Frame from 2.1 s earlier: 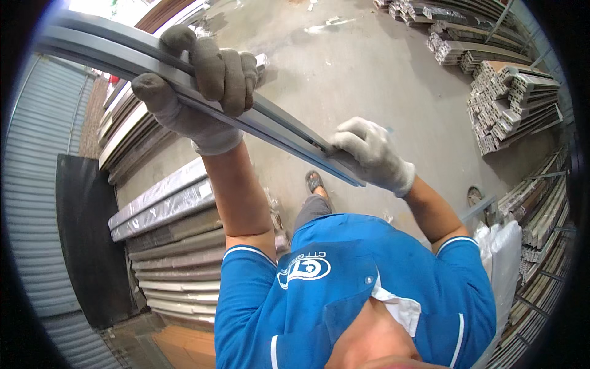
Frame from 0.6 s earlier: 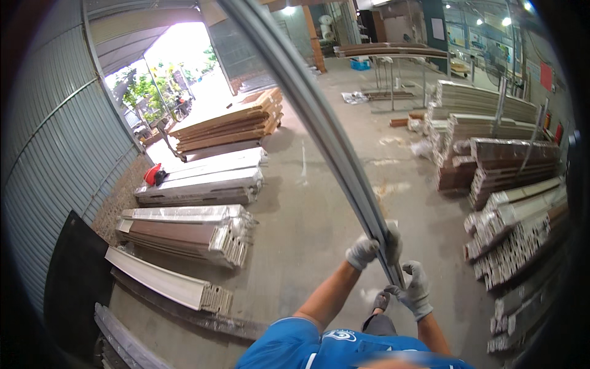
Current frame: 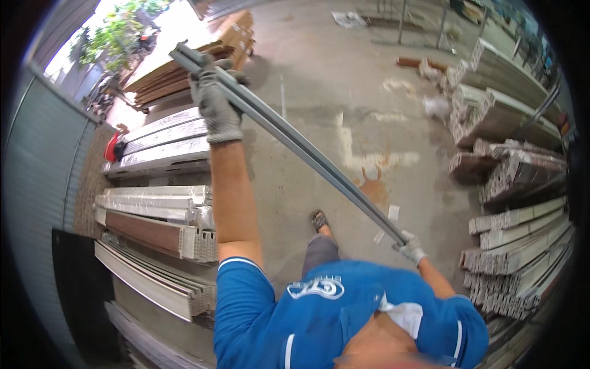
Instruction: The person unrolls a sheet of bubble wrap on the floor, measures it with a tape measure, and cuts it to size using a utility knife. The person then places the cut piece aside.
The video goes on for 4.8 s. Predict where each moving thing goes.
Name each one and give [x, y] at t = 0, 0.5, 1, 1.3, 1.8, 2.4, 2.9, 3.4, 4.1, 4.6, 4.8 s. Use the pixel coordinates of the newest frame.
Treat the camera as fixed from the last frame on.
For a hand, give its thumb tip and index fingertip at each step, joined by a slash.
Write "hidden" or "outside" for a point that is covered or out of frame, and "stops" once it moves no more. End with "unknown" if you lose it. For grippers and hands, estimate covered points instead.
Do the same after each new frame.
long grey metal rails: [295, 143] [310, 58] [308, 30] [335, 39] [331, 9] [325, 1] outside outside outside outside outside
left hand: [211, 56]/[215, 61] [261, 6]/[261, 10] [244, 21]/[247, 24] [262, 9]/[262, 12] [277, 23]/[276, 25] outside outside outside outside outside outside
right hand: [393, 248]/[400, 242] [383, 147]/[389, 146] [333, 43]/[335, 43] [335, 40]/[341, 42] [330, 14]/[333, 15] [319, 5]/[322, 6] outside outside outside outside outside

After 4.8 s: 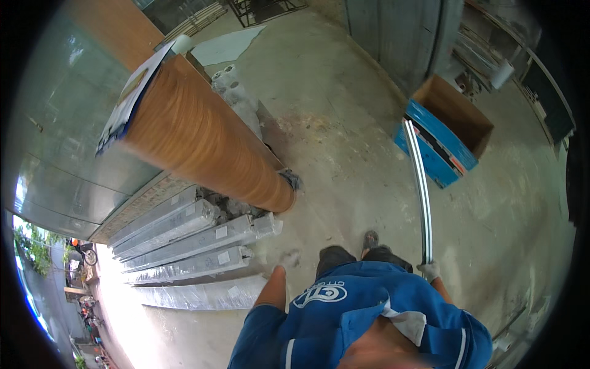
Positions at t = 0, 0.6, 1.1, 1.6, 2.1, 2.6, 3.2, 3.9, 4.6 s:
long grey metal rails: [427, 217] [374, 91] [343, 47] [307, 23] [297, 23] [279, 9] [281, 19] [273, 16] [263, 15]
white wrap sheet with its roll: [226, 46] [226, 46] [226, 46] [226, 46] [226, 46] [226, 46] [226, 46] [243, 41] [238, 29]
left hand: [299, 248]/[300, 252] [282, 116]/[283, 121] [278, 81]/[278, 85] [254, 63]/[255, 66] [254, 27]/[252, 31] [250, 28]/[248, 31] [251, 41]/[255, 43] [250, 37]/[251, 38] [250, 27]/[251, 28]
right hand: [418, 268]/[422, 265] [380, 134]/[384, 133] [349, 65]/[351, 65] [313, 34]/[315, 35] [302, 27]/[305, 28] [280, 9]/[282, 9] [278, 15]/[279, 15] [274, 14]/[275, 14] [268, 13]/[269, 13]

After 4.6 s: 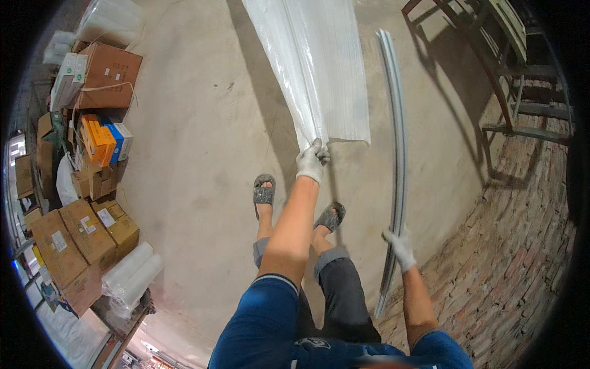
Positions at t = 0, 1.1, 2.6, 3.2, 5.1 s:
long grey metal rails: [400, 175] [391, 226] [309, 228] [295, 220] [435, 162]
white wrap sheet with its roll: [313, 60] [362, 122] [300, 214] [290, 209] [282, 49]
left hand: [319, 138]/[319, 143] [359, 318]/[362, 311] [245, 275]/[243, 276] [244, 270]/[245, 272] [229, 273]/[226, 267]
right hand: [385, 232]/[390, 228] [410, 324]/[418, 321] [355, 276]/[357, 266] [339, 263]/[342, 255] [441, 229]/[445, 217]

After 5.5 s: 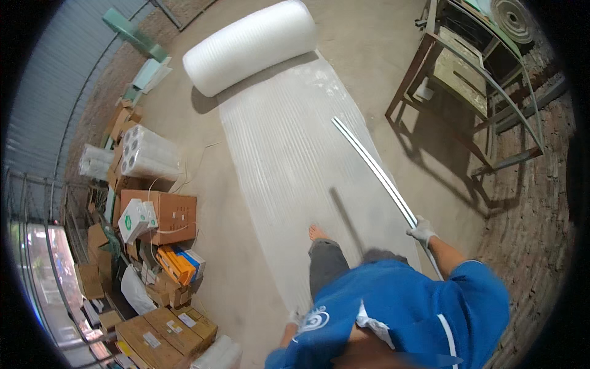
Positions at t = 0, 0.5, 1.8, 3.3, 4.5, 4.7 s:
long grey metal rails: [395, 196] [354, 144] [267, 23] [234, 18] [215, 81] [206, 100]
left hand: [293, 299]/[293, 303] [219, 150]/[217, 151] [195, 55]/[196, 57] [216, 28]/[218, 32] [268, 37]/[271, 41] [276, 36]/[279, 38]
right hand: [408, 230]/[413, 219] [369, 169]/[378, 165] [252, 12]/[258, 13] [230, 0]/outside [208, 43]/[204, 46] [199, 62]/[196, 64]

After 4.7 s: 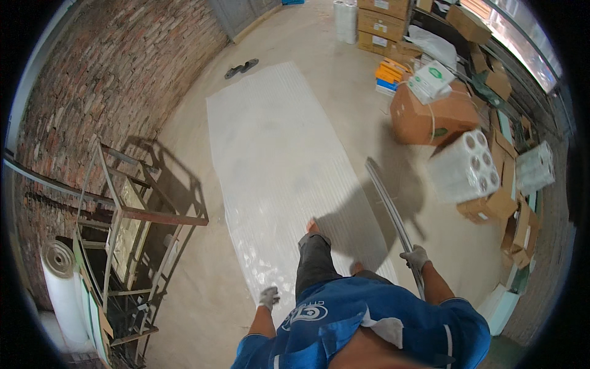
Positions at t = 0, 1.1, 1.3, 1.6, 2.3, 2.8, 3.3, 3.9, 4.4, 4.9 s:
long grey metal rails: [398, 226] [366, 161] [378, 215] [358, 208] [350, 223] [343, 235] stops
left hand: [277, 285]/[277, 285] [228, 130]/[229, 134] [226, 102]/[227, 105] [261, 60]/[261, 63] [257, 57]/[258, 61] [260, 27]/[260, 29] [279, 15]/[279, 17] [295, 5]/[294, 8] outside outside
right hand: [401, 257]/[408, 257] [348, 167]/[351, 175] [329, 215]/[338, 223] [305, 206]/[316, 213] [349, 39]/[352, 42] outside outside outside outside outside

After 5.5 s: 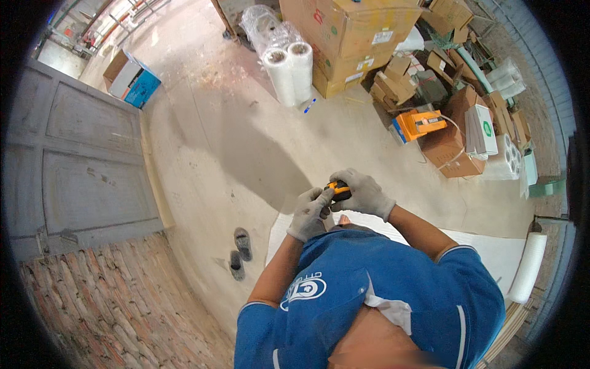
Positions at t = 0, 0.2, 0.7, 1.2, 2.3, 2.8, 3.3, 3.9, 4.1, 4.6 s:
orange and black tape measure: [337, 191] [367, 211] [375, 213] [321, 187] [309, 165] [308, 168] [309, 167] [306, 149] [307, 129] [310, 91]
blue and white marker pen: [310, 106] [310, 106] [310, 106] [310, 106] [310, 106] [310, 106] [297, 118] [305, 96] [322, 24] outside
left hand: [330, 191]/[331, 198] [361, 210]/[361, 211] [363, 211]/[364, 214] [314, 187]/[310, 192] [308, 168]/[303, 169] [307, 172]/[303, 172] [310, 171]/[306, 174] [305, 152]/[300, 156] [304, 131]/[299, 135] [304, 93]/[301, 97]
right hand: [337, 209]/[336, 183] [364, 224]/[363, 200] [373, 226]/[364, 206] [335, 142]/[337, 145] [319, 134]/[324, 134] [318, 136]/[321, 139] [302, 127]/[301, 123] [318, 112]/[314, 106] [337, 45]/[332, 33] outside

